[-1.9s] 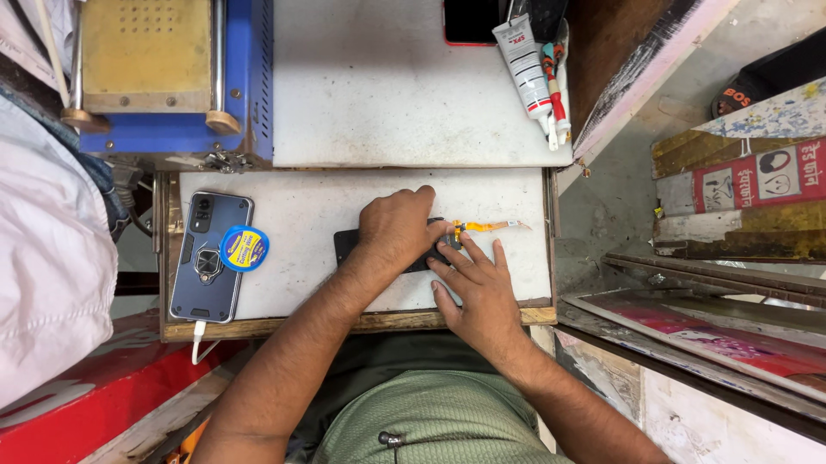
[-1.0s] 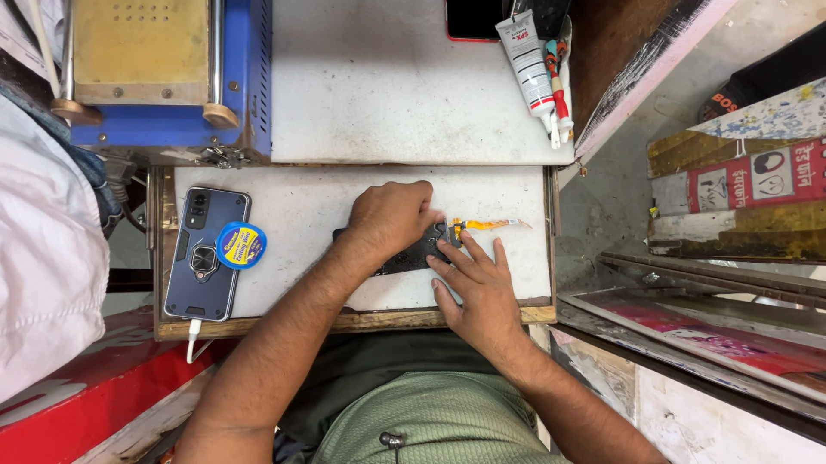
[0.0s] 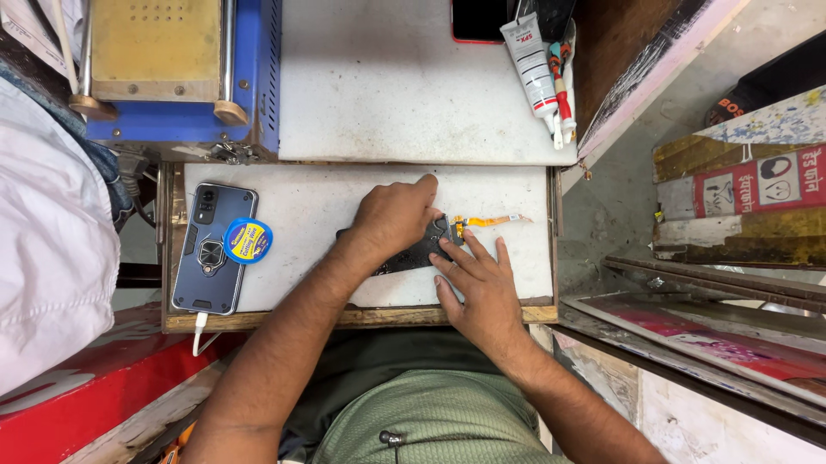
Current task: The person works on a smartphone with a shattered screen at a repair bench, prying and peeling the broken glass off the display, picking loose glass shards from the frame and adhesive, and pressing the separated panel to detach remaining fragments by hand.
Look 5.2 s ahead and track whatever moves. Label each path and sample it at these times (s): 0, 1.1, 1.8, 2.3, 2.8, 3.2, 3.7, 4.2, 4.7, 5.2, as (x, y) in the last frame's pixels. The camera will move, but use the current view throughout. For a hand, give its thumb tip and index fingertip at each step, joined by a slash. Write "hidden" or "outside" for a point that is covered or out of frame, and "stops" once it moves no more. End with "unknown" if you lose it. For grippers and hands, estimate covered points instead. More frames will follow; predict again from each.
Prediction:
left hand: (444, 215)/(427, 198) (438, 218)/(425, 203) (430, 206)/(420, 194) (433, 220)/(421, 202) (430, 220)/(421, 205) (430, 222)/(425, 203) (411, 219)/(418, 202) (413, 221)/(413, 217) (407, 210)/(407, 206) (402, 181)/(392, 181)

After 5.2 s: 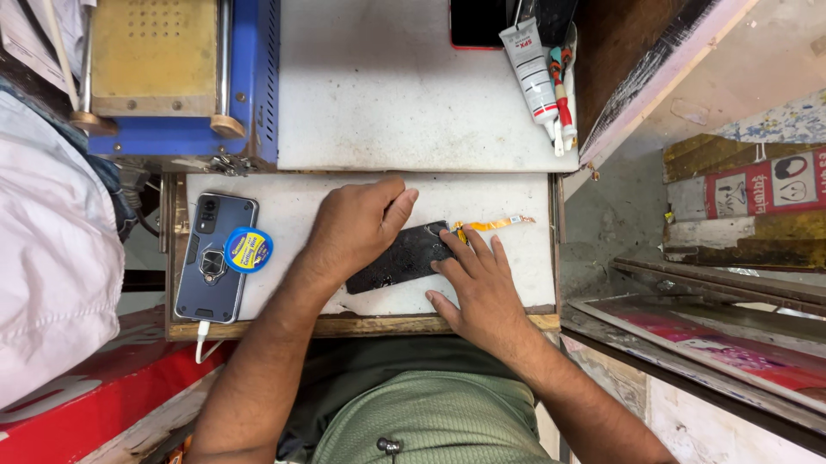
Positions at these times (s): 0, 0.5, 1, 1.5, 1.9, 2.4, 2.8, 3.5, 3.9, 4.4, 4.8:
cracked black phone display with orange flex cable: (396, 256) (398, 257) (398, 255) (398, 255) (398, 253) (400, 254) (399, 254) (401, 258) (439, 269) (448, 248) (451, 250)
left hand: (403, 187)/(394, 187) (403, 224)/(403, 212) (423, 233)/(424, 221) (411, 189)/(400, 190) (430, 238)/(437, 224) (437, 231)/(432, 220) (422, 192)/(408, 187) (407, 288)/(400, 236) (435, 302)/(406, 274) (383, 267)/(380, 234) (367, 264)/(366, 244)
right hand: (432, 297)/(438, 267) (435, 295)/(439, 267) (433, 294)/(439, 265) (432, 296)/(439, 266) (434, 294)/(442, 265) (438, 291)/(442, 262) (438, 290)/(441, 262) (468, 269)/(464, 257) (446, 263)/(440, 234) (438, 240)/(437, 219) (403, 247)/(418, 222)

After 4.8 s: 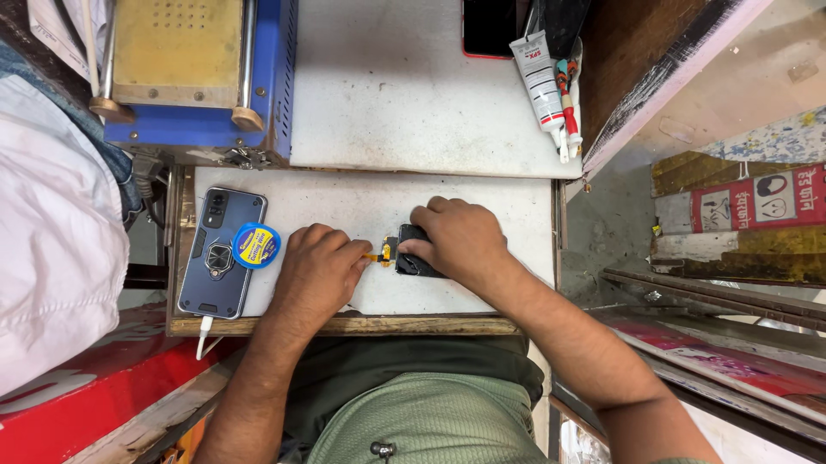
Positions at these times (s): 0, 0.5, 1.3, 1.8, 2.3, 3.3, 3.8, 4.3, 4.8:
left hand: (368, 265)/(368, 245) (410, 291)/(409, 265) (401, 297)/(402, 271) stops
right hand: (404, 249)/(420, 225) (400, 239)/(422, 223) (399, 239)/(423, 219) (398, 238)/(422, 221) (403, 238)/(423, 222) (405, 233)/(415, 216) stops

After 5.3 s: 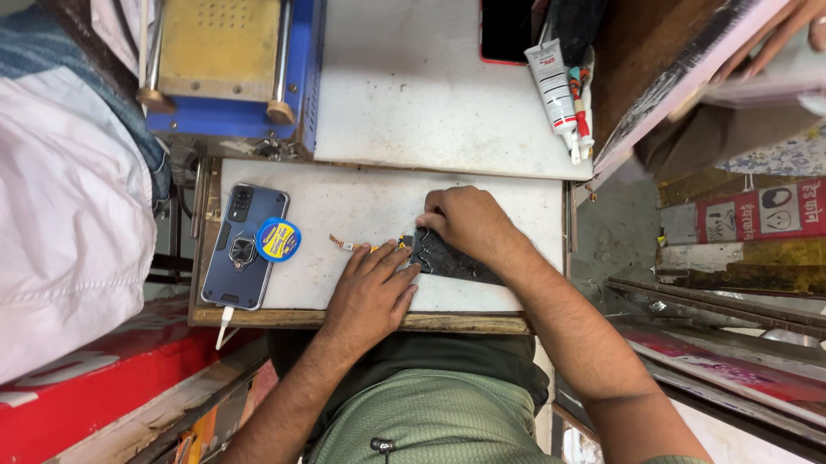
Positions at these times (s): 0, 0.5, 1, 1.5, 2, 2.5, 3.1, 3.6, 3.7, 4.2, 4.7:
left hand: (413, 289)/(415, 267) (416, 291)/(419, 267) (411, 275)/(410, 250) (417, 287)/(413, 257) (412, 286)/(412, 258) (412, 287)/(411, 259) (402, 266)/(401, 245) (422, 255)/(410, 243) (425, 249)/(407, 242) (418, 231)/(405, 234) (421, 234)/(409, 239)
right hand: (420, 226)/(434, 219) (434, 219)/(436, 211) (430, 247)/(427, 230) (414, 239)/(427, 228) (416, 236)/(424, 217) (414, 236)/(423, 214) (429, 237)/(426, 227) (426, 225)/(428, 224) (427, 225)/(429, 223) (483, 192)/(474, 203) (615, 223)/(620, 216)

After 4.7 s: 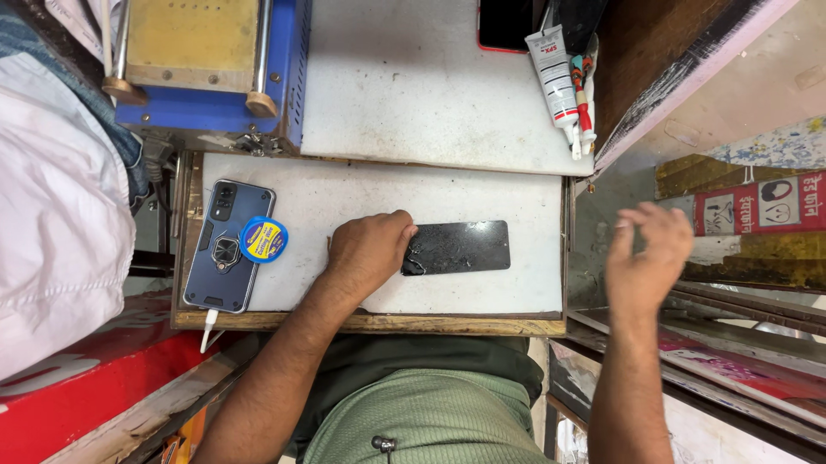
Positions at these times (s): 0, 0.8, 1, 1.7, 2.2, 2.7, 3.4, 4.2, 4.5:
left hand: (415, 229)/(403, 233) (415, 232)/(403, 233) (414, 233)/(402, 236) (413, 231)/(405, 234) (412, 230)/(402, 233) (405, 218)/(396, 222) (280, 348)/(272, 336) (189, 342)/(177, 361) (229, 372)/(214, 368)
right hand: (615, 218)/(620, 211) (474, 221)/(474, 219) (505, 215)/(503, 213) (719, 253)/(712, 261) (458, 281)/(457, 256) (417, 291)/(414, 258) (423, 268)/(419, 249) (418, 272)/(415, 221) (421, 267)/(417, 220)

